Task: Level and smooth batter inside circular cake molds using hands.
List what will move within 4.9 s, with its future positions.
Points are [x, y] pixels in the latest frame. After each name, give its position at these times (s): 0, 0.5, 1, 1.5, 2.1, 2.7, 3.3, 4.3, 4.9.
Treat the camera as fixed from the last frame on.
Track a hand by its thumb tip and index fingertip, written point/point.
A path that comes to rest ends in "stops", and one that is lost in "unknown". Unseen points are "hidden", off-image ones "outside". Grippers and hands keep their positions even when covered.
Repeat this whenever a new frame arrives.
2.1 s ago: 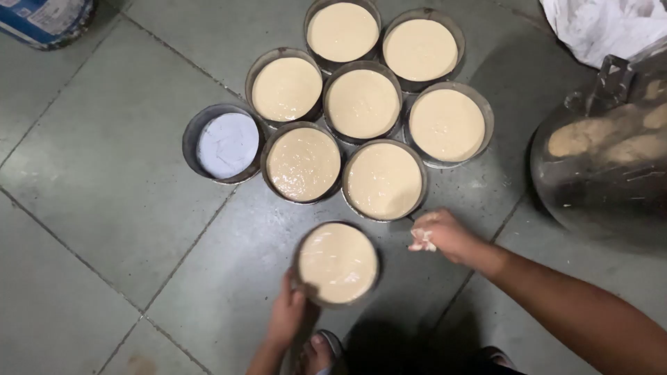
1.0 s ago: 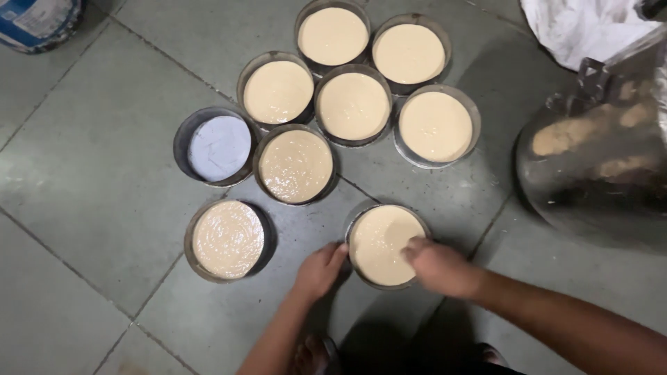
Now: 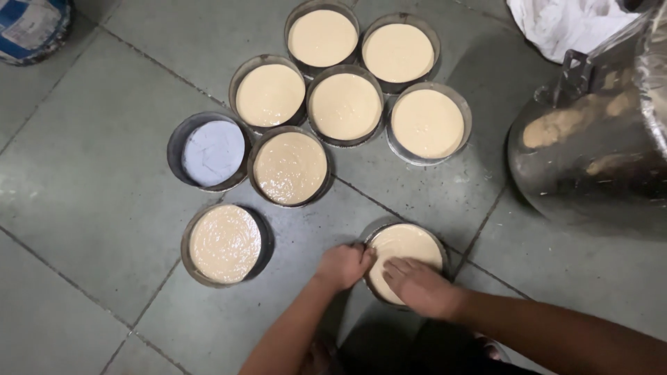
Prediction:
round metal cake mold with batter: [405, 262] [409, 270] [407, 272] [413, 274] [416, 268] [416, 269] [423, 264] [417, 258] [423, 262]
left hand: [374, 250]/[360, 258] [392, 313]/[394, 326] [372, 271]/[361, 274] [371, 277]/[367, 292] [389, 294]/[391, 309] [383, 268]/[376, 278] [383, 255]/[370, 262] [383, 265]/[375, 273] [384, 265]/[385, 284]
right hand: [406, 290]/[391, 274] [402, 280]/[389, 267] [411, 273]/[399, 256] [428, 280]/[416, 262] [412, 291]/[398, 276] [424, 265]/[409, 247] [424, 281]/[410, 264] [408, 262]/[398, 247] [430, 266]/[420, 252]

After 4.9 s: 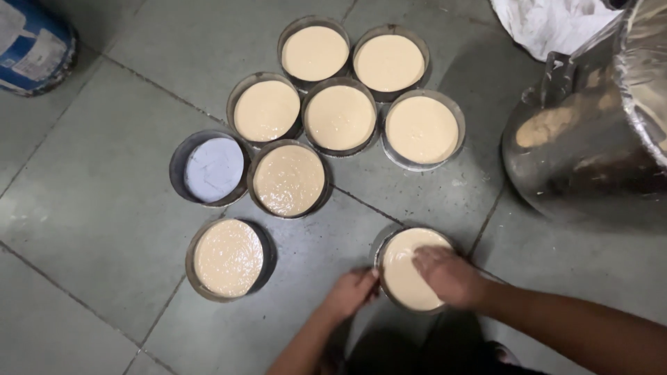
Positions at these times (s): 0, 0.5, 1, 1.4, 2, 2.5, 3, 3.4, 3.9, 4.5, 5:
left hand: [377, 274]/[380, 293] [390, 296]/[391, 313] [388, 266]/[375, 273] [394, 309]/[403, 323] [381, 280]/[373, 285] [358, 276]/[366, 285] [352, 277]/[359, 282] [351, 278]/[358, 282] stops
right hand: [423, 273]/[413, 259] [421, 291]/[406, 276] [412, 289]/[399, 277] [414, 293]/[398, 279] [430, 274]/[416, 255] [429, 281]/[420, 264] [431, 291]/[418, 273] [434, 294]/[421, 274] [434, 288]/[424, 265] [424, 238]/[416, 244] [418, 247]/[424, 247]

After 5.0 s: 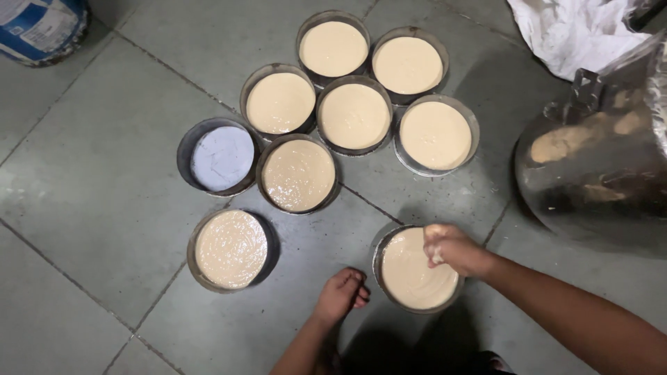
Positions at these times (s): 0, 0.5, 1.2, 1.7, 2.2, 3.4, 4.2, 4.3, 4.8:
right hand: [428, 246]/[433, 246] [435, 278]/[427, 276] [440, 282]/[418, 269] [431, 296]/[428, 289] [428, 292]/[423, 288] [418, 272]/[417, 269] [417, 298]/[413, 294] [407, 267]/[402, 269] [428, 246]/[426, 249]

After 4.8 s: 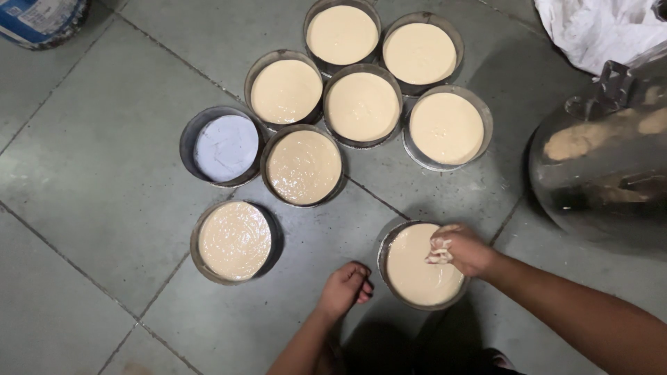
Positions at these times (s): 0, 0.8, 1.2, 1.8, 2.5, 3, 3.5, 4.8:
round metal cake mold with batter: [423, 264] [423, 264] [423, 264] [423, 264] [423, 264] [423, 259] [424, 255] [418, 238]
left hand: [361, 272]/[368, 276] [362, 273]/[369, 279] [362, 273]/[369, 278] [361, 271]/[368, 277] [359, 269]/[366, 273] [390, 276]/[373, 245] [386, 254]/[377, 234] [360, 253]/[358, 241]
right hand: [433, 240]/[431, 243] [440, 273]/[433, 272] [441, 273]/[433, 270] [467, 300]/[432, 284] [461, 251]/[463, 279] [546, 302]/[613, 303] [415, 251]/[412, 243] outside

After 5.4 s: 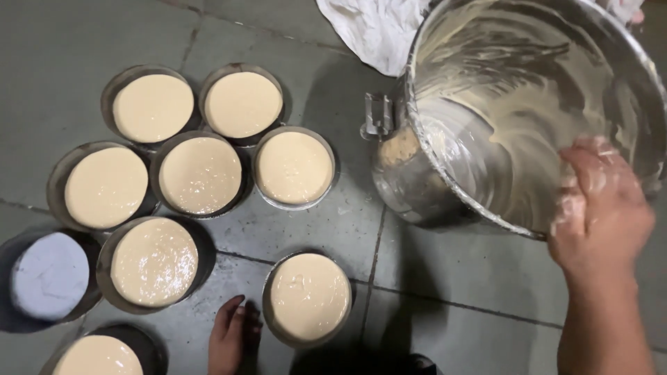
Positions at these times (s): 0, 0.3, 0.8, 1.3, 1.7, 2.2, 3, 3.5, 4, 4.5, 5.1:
round metal cake mold with batter: [308, 298] [308, 298] [308, 298] [310, 304] [305, 300] [309, 299] [316, 301] [321, 300] [319, 310] stops
left hand: [241, 309]/[243, 298] [243, 308]/[245, 300] [250, 306]/[257, 297] [268, 314]/[264, 288] [272, 339]/[265, 315] [264, 299]/[260, 302] [278, 310]/[277, 319] [302, 338]/[317, 352] [261, 329]/[275, 339] [263, 331]/[276, 339] [266, 335]/[276, 339]
right hand: [573, 182]/[569, 161] [540, 234]/[560, 191] [654, 248]/[625, 234] unknown

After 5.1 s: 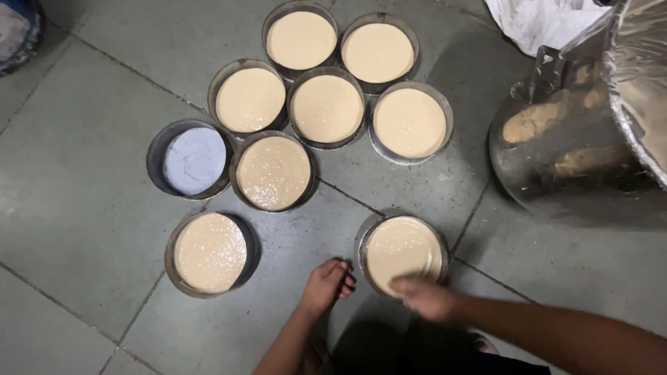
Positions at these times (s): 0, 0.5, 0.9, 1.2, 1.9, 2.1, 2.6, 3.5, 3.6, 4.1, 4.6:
round metal cake mold with batter: [208, 254] [208, 254] [208, 254] [208, 254] [208, 254] [208, 254] [208, 254] [188, 253] [168, 253] [99, 254] [99, 254]
round metal cake mold with batter: [402, 256] [402, 256] [402, 256] [402, 256] [402, 256] [402, 256] [402, 256] [279, 266] [259, 268] [188, 271] [188, 271]
round metal cake mold with batter: [273, 172] [273, 172] [273, 172] [273, 172] [273, 172] [273, 172] [273, 172] [273, 172] [273, 172] [263, 178] [324, 227]
left hand: [342, 265]/[349, 272] [345, 268]/[352, 274] [347, 269]/[353, 276] [346, 270]/[353, 277] [345, 270]/[352, 276] [345, 270]/[351, 277] [348, 269]/[352, 271] [233, 269]/[206, 255] [214, 269]/[185, 258] [246, 210]/[227, 204] [309, 258]/[281, 238]
right hand: [410, 293]/[394, 282] [414, 243]/[418, 249] [424, 266]/[414, 266] [423, 269]/[415, 268] [428, 272]/[408, 263] [440, 284]/[407, 273] [418, 271]/[401, 261] [413, 275]/[425, 279] [414, 276]/[426, 277] [413, 281]/[426, 275] [399, 280]/[413, 272]

